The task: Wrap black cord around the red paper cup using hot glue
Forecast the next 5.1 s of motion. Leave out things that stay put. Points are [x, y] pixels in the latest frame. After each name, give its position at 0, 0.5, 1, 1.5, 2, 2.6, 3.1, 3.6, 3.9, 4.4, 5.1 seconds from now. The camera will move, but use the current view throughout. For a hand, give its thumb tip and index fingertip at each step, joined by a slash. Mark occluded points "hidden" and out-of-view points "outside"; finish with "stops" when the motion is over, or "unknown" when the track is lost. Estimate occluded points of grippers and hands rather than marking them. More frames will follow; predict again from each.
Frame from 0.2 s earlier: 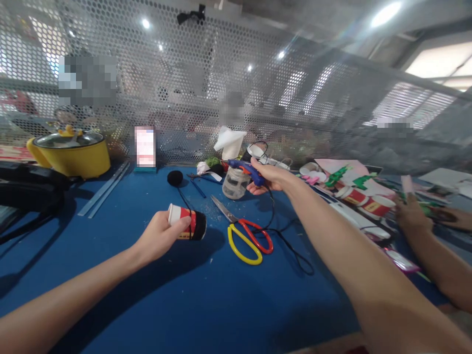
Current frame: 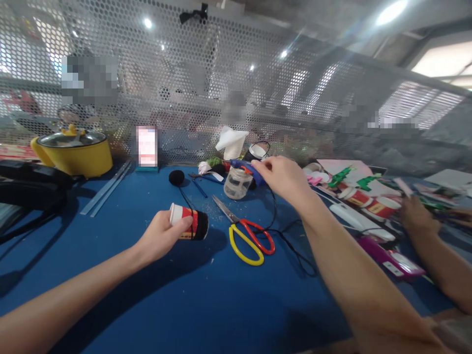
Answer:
red paper cup: [189, 222] [195, 228] [194, 232] [189, 230] [194, 234] [195, 231] [196, 231] [185, 220] stops
black cord: [185, 199] [191, 205] [190, 211] [196, 200] [196, 204] [195, 208] [195, 208] [203, 196] [179, 198] stops
left hand: [191, 218]/[184, 230] [197, 227]/[185, 238] [198, 229]/[187, 240] [195, 217]/[192, 224] [198, 225]/[192, 232] [198, 225]/[194, 235] [201, 225]/[197, 234] [188, 205]/[190, 212] [183, 204]/[184, 208] [186, 205]/[186, 211] [189, 208]/[190, 215]
right hand: [247, 163]/[261, 175] [192, 209]/[190, 207] [190, 220]/[194, 219] [200, 203]/[198, 200] [202, 203]/[197, 201] [200, 208]/[196, 207] [200, 208]/[195, 206] [206, 193]/[199, 199] [191, 228]/[190, 199] [193, 225]/[191, 203] [194, 224]/[193, 200]

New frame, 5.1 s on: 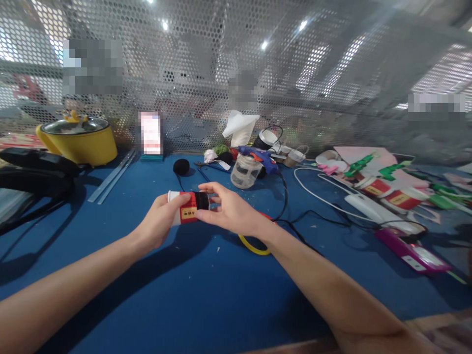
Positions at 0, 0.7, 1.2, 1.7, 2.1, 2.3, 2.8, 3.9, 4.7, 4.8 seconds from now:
red paper cup: [189, 206] [197, 222] [192, 216] [191, 220] stops
blue hot glue gun: [260, 156] [260, 156] [260, 156] [264, 142] [256, 177] [246, 197] [236, 216] [231, 228] [234, 223] [236, 219]
left hand: [193, 196]/[195, 203] [207, 209]/[202, 219] [199, 206]/[186, 216] [197, 210]/[183, 220] [196, 210]/[185, 221] [196, 207]/[182, 219] [197, 207]/[186, 218] [196, 207]/[189, 217] stops
right hand: [199, 213]/[198, 189] [205, 233]/[192, 205] [267, 147]/[271, 153] [258, 150]/[261, 156] [245, 198]/[241, 203] [237, 214]/[239, 220] [231, 228]/[240, 240] [232, 238]/[235, 242] [235, 235]/[234, 237] [234, 231]/[234, 236]

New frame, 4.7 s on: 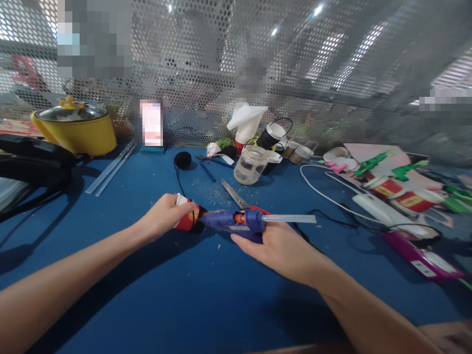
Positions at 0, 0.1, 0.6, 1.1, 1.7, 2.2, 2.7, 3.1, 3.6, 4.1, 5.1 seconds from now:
red paper cup: [188, 215] [189, 215] [192, 216] [192, 216] [189, 215] [189, 216] [189, 216] [192, 217] [192, 216] [195, 211] [198, 213]
blue hot glue gun: [236, 221] [238, 217] [239, 209] [241, 211] [238, 221] [234, 228] [236, 224] [240, 211] [237, 206] [273, 158] [268, 148]
black cord: [180, 183] [180, 183] [180, 183] [180, 183] [180, 183] [180, 183] [180, 183] [180, 183] [180, 183] [180, 183] [193, 187]
right hand: [236, 234]/[235, 235] [236, 230]/[236, 234] [235, 222]/[248, 236] [236, 225]/[250, 242] [235, 232]/[234, 235] [233, 240]/[232, 241] [235, 237]/[231, 236] [237, 223]/[249, 239] [233, 220]/[245, 231] [264, 171]/[265, 170] [195, 185]/[199, 205]

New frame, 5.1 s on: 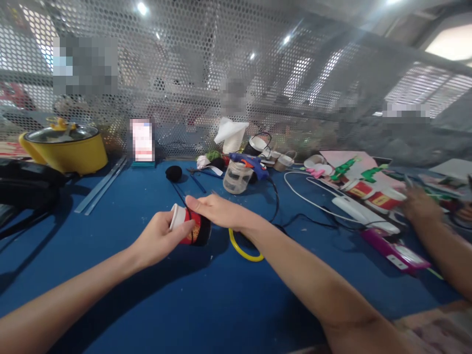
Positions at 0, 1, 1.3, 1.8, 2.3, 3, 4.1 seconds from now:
red paper cup: [190, 226] [189, 230] [193, 231] [194, 230] [193, 228] [182, 216] [190, 214]
black cord: [184, 202] [206, 200] [205, 200] [203, 201] [199, 203] [200, 191] [178, 198]
left hand: [195, 222]/[187, 235] [194, 216]/[190, 226] [198, 224]/[192, 233] [198, 224]/[194, 234] [196, 223]/[194, 231] [180, 200]/[185, 205] [192, 212]/[195, 218]
right hand: [186, 200]/[192, 218] [202, 185]/[207, 195] [200, 187]/[205, 197] [197, 192]/[203, 202] [194, 200]/[201, 209] [200, 194]/[203, 202] [206, 220]/[209, 203]

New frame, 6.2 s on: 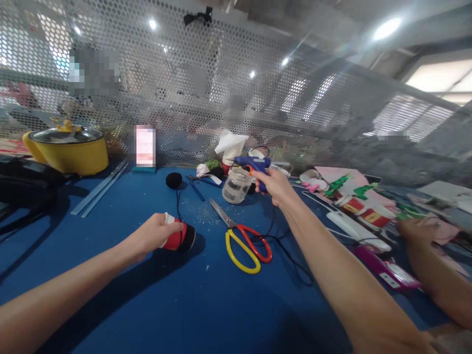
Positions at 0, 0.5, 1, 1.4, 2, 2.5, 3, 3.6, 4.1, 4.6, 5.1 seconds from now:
blue hot glue gun: [254, 166] [232, 211] [224, 230] [218, 245] [216, 251] [220, 241] [221, 236] [220, 231] [219, 243] [216, 247] [219, 235]
right hand: [251, 173]/[255, 178] [228, 227]/[228, 233] unknown

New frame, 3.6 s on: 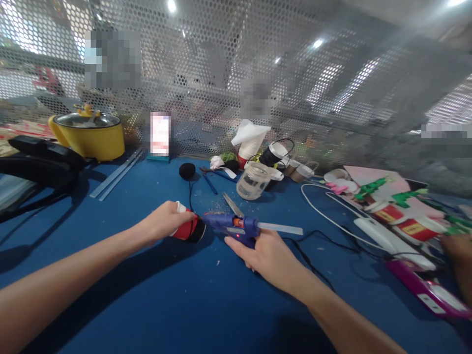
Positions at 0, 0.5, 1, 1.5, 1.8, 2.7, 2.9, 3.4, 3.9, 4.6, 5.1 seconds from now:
red paper cup: [188, 226] [186, 224] [187, 224] [186, 225] [187, 225] [195, 214] [194, 211] [196, 215] [200, 219] [196, 224] [200, 231]
blue hot glue gun: [235, 225] [233, 238] [229, 242] [233, 230] [236, 222] [260, 204] [266, 185] [264, 164] [272, 165] stops
black cord: [190, 196] [190, 196] [190, 196] [190, 196] [190, 196] [190, 196] [190, 196] [190, 196] [190, 196] [218, 202] [219, 204]
left hand: [197, 215]/[184, 222] [196, 215]/[185, 222] [194, 215]/[186, 223] [195, 214]/[183, 221] [196, 214]/[183, 222] [200, 208]/[184, 218] [200, 207]/[188, 219] [201, 213]/[185, 224] [204, 220]/[187, 232] [201, 216]/[194, 221] [207, 225]/[202, 229]
right hand: [230, 237]/[231, 244] [228, 250]/[228, 249] [227, 252]/[226, 250] unknown

